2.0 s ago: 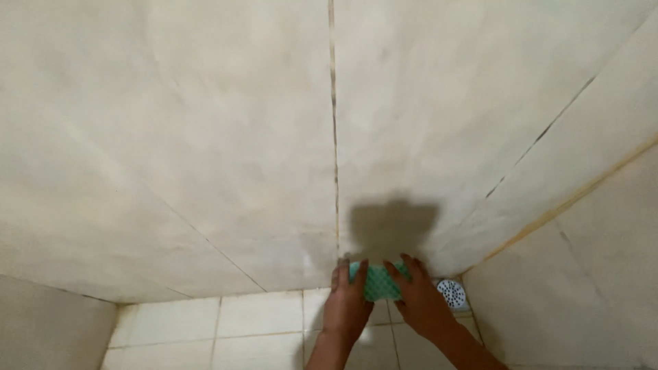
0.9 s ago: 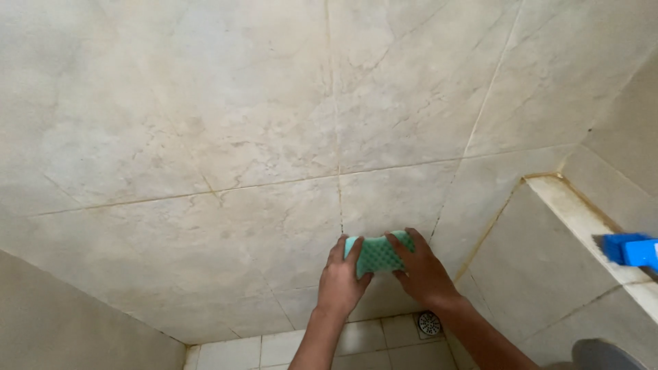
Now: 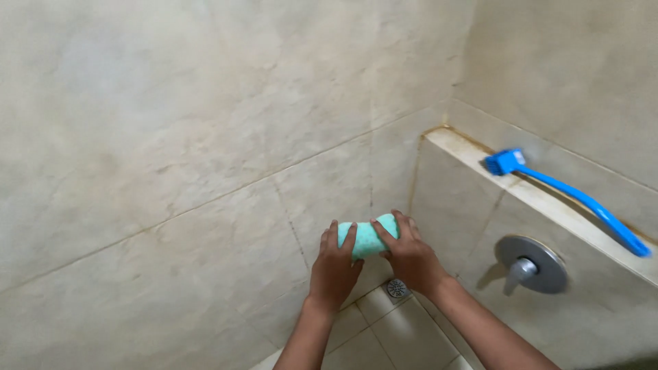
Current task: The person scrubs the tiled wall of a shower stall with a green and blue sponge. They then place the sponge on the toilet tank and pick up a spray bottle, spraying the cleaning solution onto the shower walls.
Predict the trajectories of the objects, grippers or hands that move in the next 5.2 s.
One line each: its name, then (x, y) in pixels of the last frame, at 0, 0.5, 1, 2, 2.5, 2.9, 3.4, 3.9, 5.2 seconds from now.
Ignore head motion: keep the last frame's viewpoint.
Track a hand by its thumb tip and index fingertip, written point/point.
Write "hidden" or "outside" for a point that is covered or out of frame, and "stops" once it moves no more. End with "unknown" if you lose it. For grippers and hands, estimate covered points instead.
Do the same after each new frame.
green sponge: (367, 237) (449, 273) outside hidden hidden hidden hidden hidden hidden
left hand: (361, 263)/(353, 224) (405, 280)/(411, 244) (459, 346)/(468, 297) outside outside outside unknown
right hand: (385, 256)/(373, 222) (436, 277)/(427, 246) (497, 349)/(487, 297) outside outside unknown

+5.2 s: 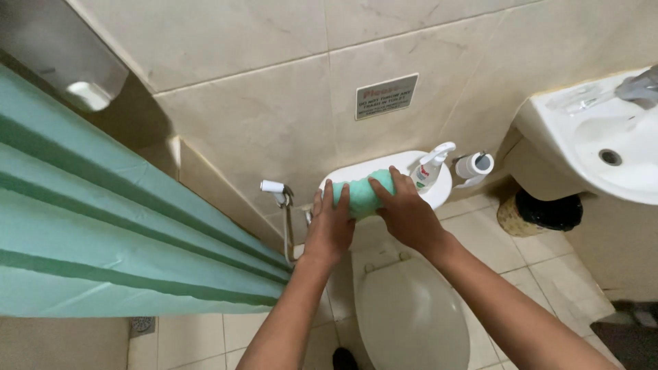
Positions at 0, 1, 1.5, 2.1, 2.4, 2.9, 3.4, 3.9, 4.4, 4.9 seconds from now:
green sponge: (363, 194) (351, 181) (358, 199) hidden hidden hidden hidden hidden hidden hidden
left hand: (351, 221)/(345, 185) (355, 220)/(350, 192) (353, 245)/(346, 214) (382, 286)/(360, 247) (391, 353)/(357, 307) outside outside outside outside outside
right hand: (377, 212)/(370, 179) (368, 213)/(360, 188) (365, 240)/(357, 210) (409, 273)/(406, 233) (466, 344)/(461, 289) outside outside outside outside/(392, 364) outside

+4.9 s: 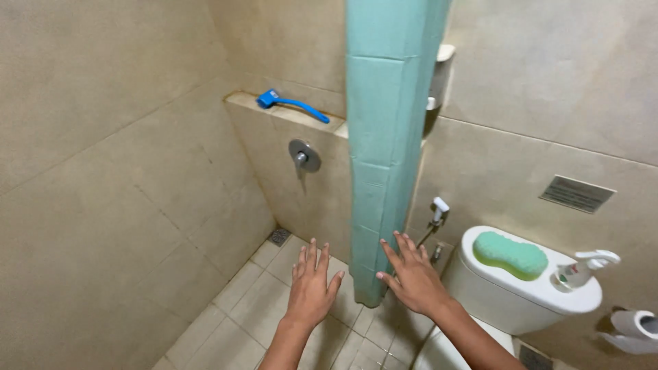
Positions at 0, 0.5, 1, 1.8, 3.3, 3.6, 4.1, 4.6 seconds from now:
left hand: (341, 274)/(325, 245) (254, 284)/(231, 261) (194, 329)/(162, 311) outside (250, 263)/(229, 244) (290, 244)/(276, 219) (339, 243)/(333, 213) (462, 285)/(463, 247)
right hand: (379, 275)/(384, 240) (288, 271)/(287, 238) (229, 303)/(222, 267) (157, 344)/(139, 311) (277, 242)/(276, 214) (320, 234)/(326, 204) (374, 247)/(391, 219) (510, 303)/(548, 278)

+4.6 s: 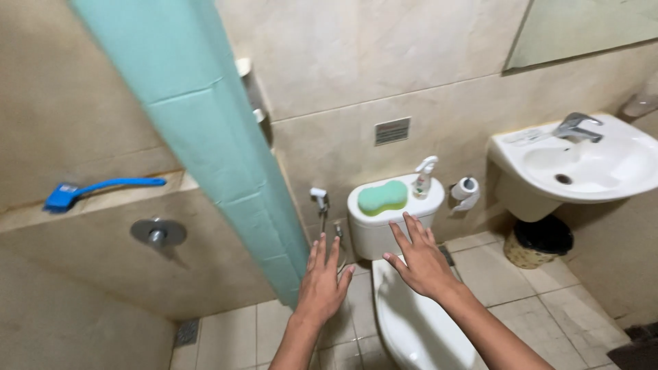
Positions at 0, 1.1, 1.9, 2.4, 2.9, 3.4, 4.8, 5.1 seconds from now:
clear spray bottle with white trigger: (424, 180) (424, 180) (424, 180) (439, 200) (427, 202) (427, 187) (421, 175) (430, 172)
left hand: (352, 268)/(334, 238) (425, 221)/(408, 199) (435, 204)/(419, 185) (445, 207)/(426, 195) (433, 209)/(428, 201) (432, 197)/(417, 184) (438, 189)/(415, 177) (449, 187)/(425, 177)
right hand: (386, 255)/(394, 221) (457, 218)/(469, 196) (447, 195)/(457, 190) (438, 190)/(455, 186) (423, 192)/(428, 188) (430, 169)/(433, 172) (429, 149)/(403, 147) (438, 145)/(410, 145)

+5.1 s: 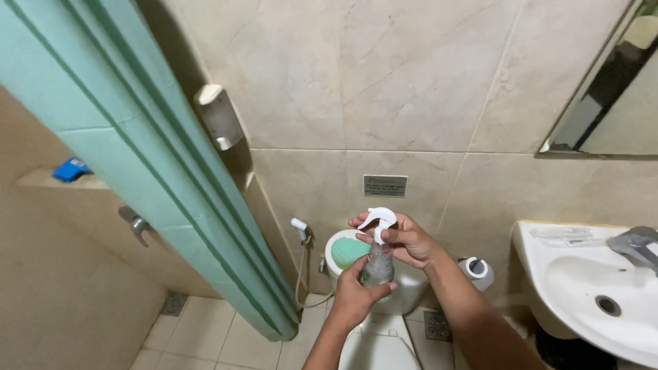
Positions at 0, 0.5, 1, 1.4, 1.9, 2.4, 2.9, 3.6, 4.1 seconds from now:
clear spray bottle with white trigger: (379, 257) (353, 280) (257, 338) outside outside outside hidden hidden hidden
left hand: (394, 286)/(380, 258) (371, 310)/(355, 277) (279, 363)/(273, 327) outside outside outside unknown
right hand: (384, 232)/(361, 216) (355, 258)/(331, 233) (250, 309)/(228, 280) outside outside outside unknown

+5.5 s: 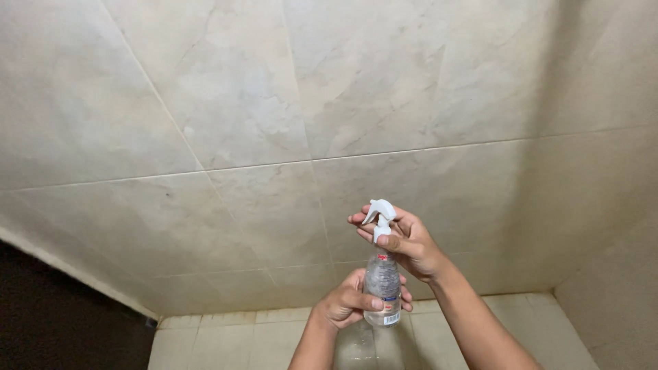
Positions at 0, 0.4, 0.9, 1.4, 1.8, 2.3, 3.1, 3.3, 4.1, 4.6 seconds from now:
clear spray bottle with white trigger: (382, 273) (414, 276) (446, 273) (469, 277) (469, 278) (431, 275) (411, 256) (412, 253) (397, 252) (354, 243)
left hand: (381, 307)/(402, 281) (408, 311)/(433, 287) (436, 307)/(462, 286) (458, 307)/(487, 291) (456, 309)/(485, 292) (427, 303)/(449, 288) (404, 288)/(432, 266) (403, 288)/(433, 264) (387, 288)/(419, 258) (349, 280)/(378, 247)
right hand: (379, 236)/(364, 208) (420, 244)/(408, 219) (457, 244)/(448, 206) (482, 247)/(476, 216) (479, 254)/(476, 209) (435, 245)/(430, 213) (418, 220)/(412, 188) (422, 218)/(417, 184) (402, 218)/(394, 181) (354, 208)/(344, 176)

